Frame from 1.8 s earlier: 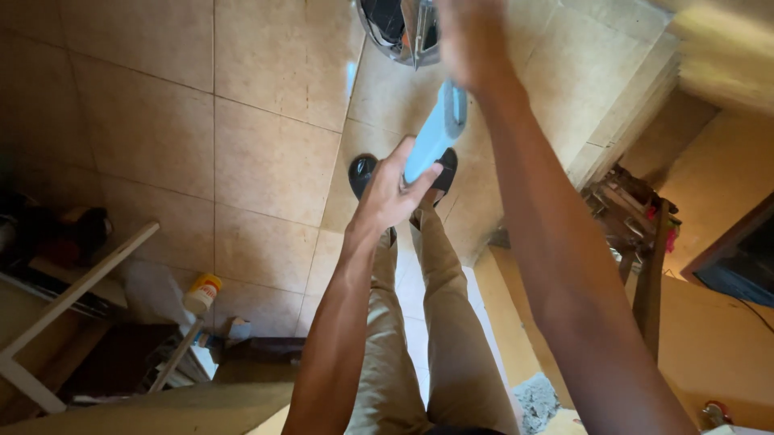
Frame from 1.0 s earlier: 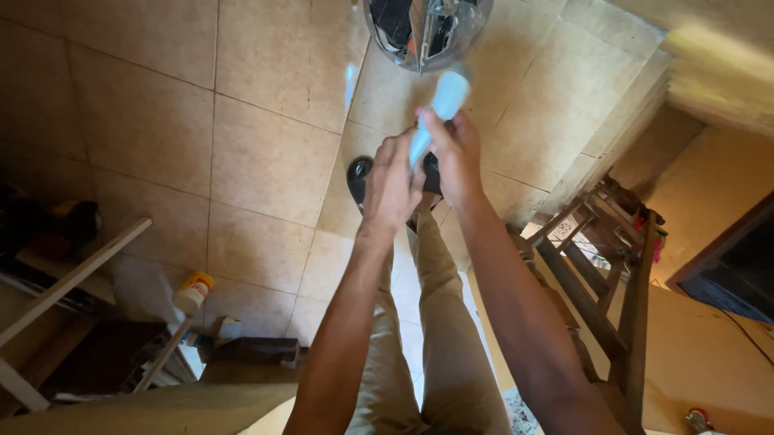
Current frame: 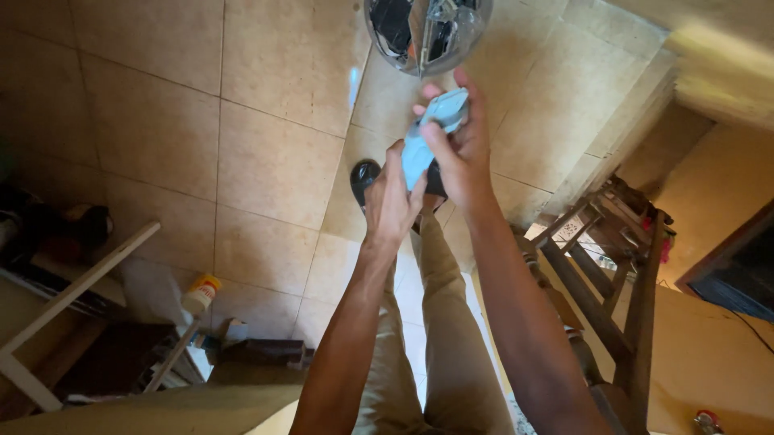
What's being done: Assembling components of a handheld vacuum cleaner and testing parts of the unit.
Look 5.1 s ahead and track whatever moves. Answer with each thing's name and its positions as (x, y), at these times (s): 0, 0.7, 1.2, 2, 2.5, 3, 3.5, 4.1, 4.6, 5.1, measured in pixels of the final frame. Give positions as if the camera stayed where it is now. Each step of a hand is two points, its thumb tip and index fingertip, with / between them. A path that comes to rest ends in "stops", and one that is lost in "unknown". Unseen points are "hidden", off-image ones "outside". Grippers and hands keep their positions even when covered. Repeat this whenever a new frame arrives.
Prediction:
light blue vacuum brush nozzle: (431, 133) (401, 130) (425, 113) (398, 108) (422, 149) (378, 204) (386, 253) (436, 182) (534, 397) outside
left hand: (421, 171)/(400, 140) (412, 171)/(391, 142) (413, 150)/(390, 123) (371, 144)/(359, 110) (389, 184)/(387, 155) (377, 215)/(401, 204) (375, 193)/(411, 187) (462, 254)/(455, 209) (486, 409)/(507, 382) outside
right hand: (428, 127)/(445, 82) (407, 133)/(407, 117) (485, 92)/(502, 64) (394, 193)/(391, 159) (482, 87)/(442, 81) (578, 185)/(538, 134) (432, 416)/(445, 399) (567, 331)/(548, 352) (546, 431)/(530, 409) outside

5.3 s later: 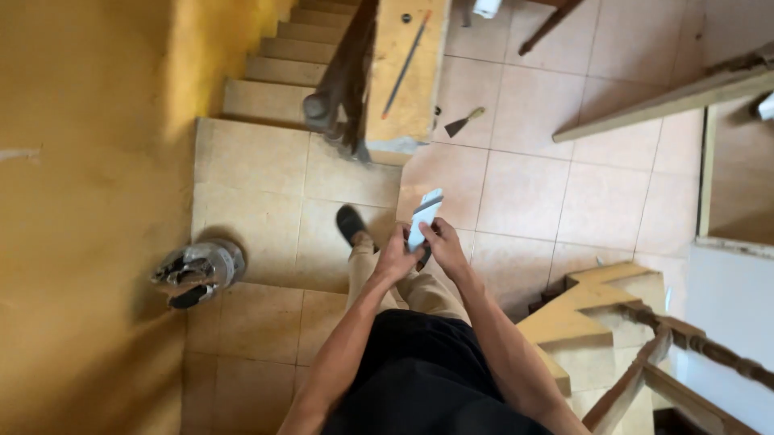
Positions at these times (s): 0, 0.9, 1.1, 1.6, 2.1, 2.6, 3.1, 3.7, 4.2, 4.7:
light blue vacuum brush nozzle: (424, 219) (580, 223) (634, 222) outside outside outside outside outside outside outside
left hand: (423, 246)/(412, 230) (574, 233)/(570, 218) (625, 231)/(621, 217) outside/(767, 201) outside outside outside outside outside outside
right hand: (423, 222)/(419, 225) (580, 226)/(564, 230) (631, 228)/(618, 224) (749, 228)/(734, 230) outside outside outside outside outside outside

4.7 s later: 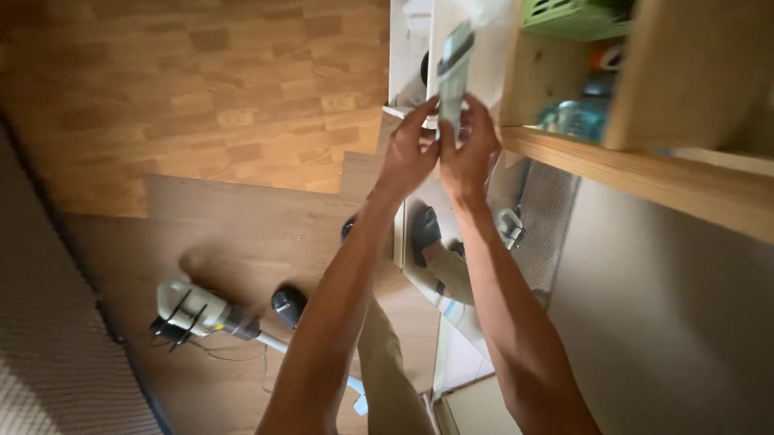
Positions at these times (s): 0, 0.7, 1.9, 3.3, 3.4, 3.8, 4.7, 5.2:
left hand: (440, 140)/(437, 97) (328, 171)/(318, 149) (305, 255)/(310, 254) outside outside outside outside outside
right hand: (445, 123)/(464, 95) (371, 177)/(369, 169) (305, 251)/(310, 249) outside outside outside outside outside

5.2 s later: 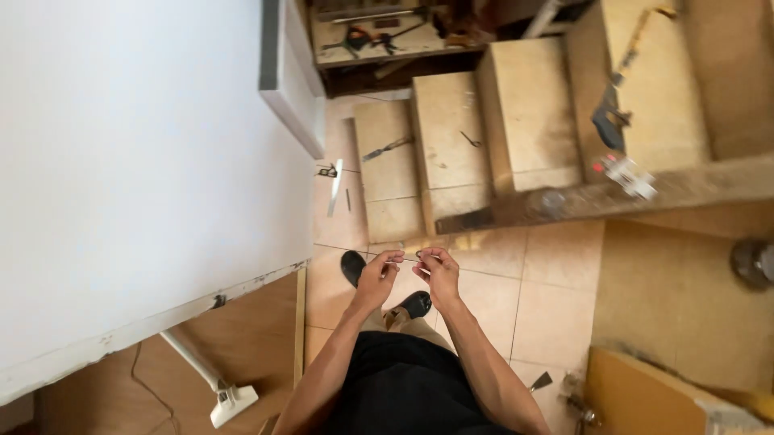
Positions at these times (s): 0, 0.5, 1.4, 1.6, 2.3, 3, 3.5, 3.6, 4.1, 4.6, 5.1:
small dark ring: (420, 254) (373, 215) (361, 152) (350, 120) hidden hidden hidden hidden hidden hidden hidden
left hand: (395, 264)/(401, 252) (350, 215)/(352, 202) (353, 171)/(354, 160) (345, 136)/(343, 126) (346, 126)/(344, 117) (361, 267)/(361, 258) (307, 307)/(304, 297) (293, 333)/(288, 322) (256, 430)/(257, 423) outside outside
right hand: (423, 255)/(423, 253) (378, 207)/(378, 206) (364, 150)/(365, 150) (354, 119)/(354, 117) (354, 105)/(351, 104) (388, 234)/(383, 238) (326, 295)/(322, 298) (311, 314)/(308, 317) (259, 400)/(272, 400) outside outside

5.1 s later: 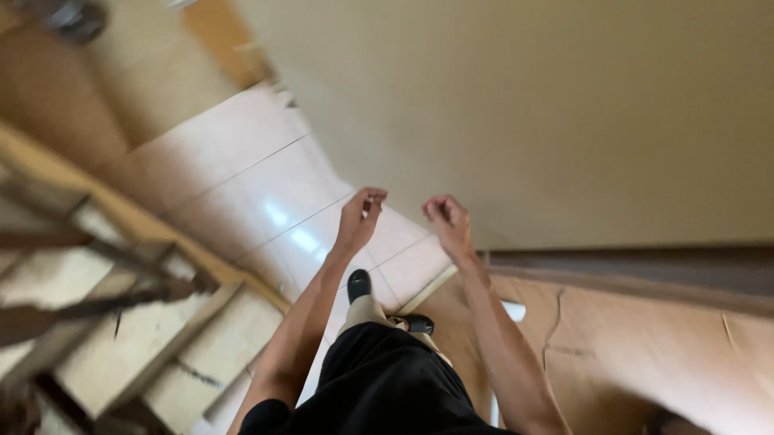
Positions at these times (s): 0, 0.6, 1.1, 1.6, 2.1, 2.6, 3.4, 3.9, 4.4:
cream door: (532, 121) (532, 121) (476, 82) (430, 120) (395, 176) (393, 248) (428, 299) (331, 355) (296, 227)
left hand: (378, 199)/(385, 195) (259, 82)/(238, 52) (258, 103)/(236, 72) (251, 231)/(196, 216) (291, 366)/(246, 374) outside outside outside outside
right hand: (429, 204)/(426, 207) (289, 102)/(285, 84) (268, 122)/(249, 86) (259, 245)/(226, 213) (289, 373)/(247, 369) outside outside outside outside

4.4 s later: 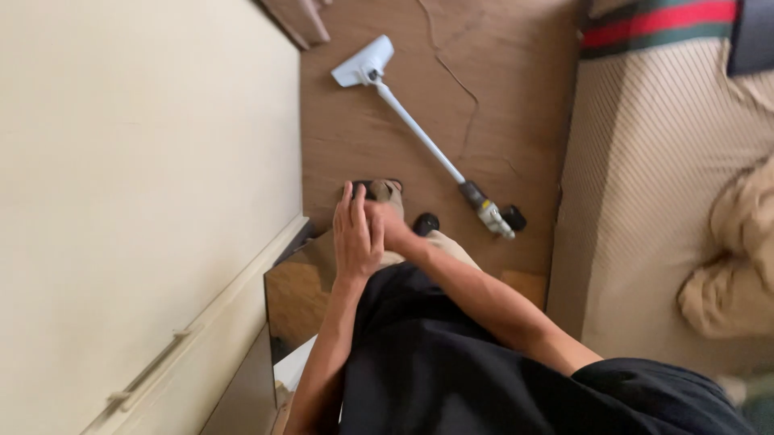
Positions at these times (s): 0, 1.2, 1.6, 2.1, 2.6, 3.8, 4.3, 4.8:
stick vacuum cleaner: (433, 149) (433, 149) (433, 149) (451, 194) (466, 193) (536, 206) (540, 260) (474, 271)
left hand: (375, 217)/(363, 193) (513, 268)/(513, 250) (494, 225)/(483, 220) (494, 229)/(489, 228) (513, 245)/(502, 229) (598, 301)/(591, 259) (601, 329)/(594, 313) (526, 324)/(515, 317)
right hand: (357, 227)/(352, 217) (534, 280)/(532, 280) (514, 240)/(521, 234) (518, 244)/(525, 233) (538, 283)/(539, 273) (592, 347)/(589, 334) (604, 361)/(597, 354) (533, 309)/(515, 294)

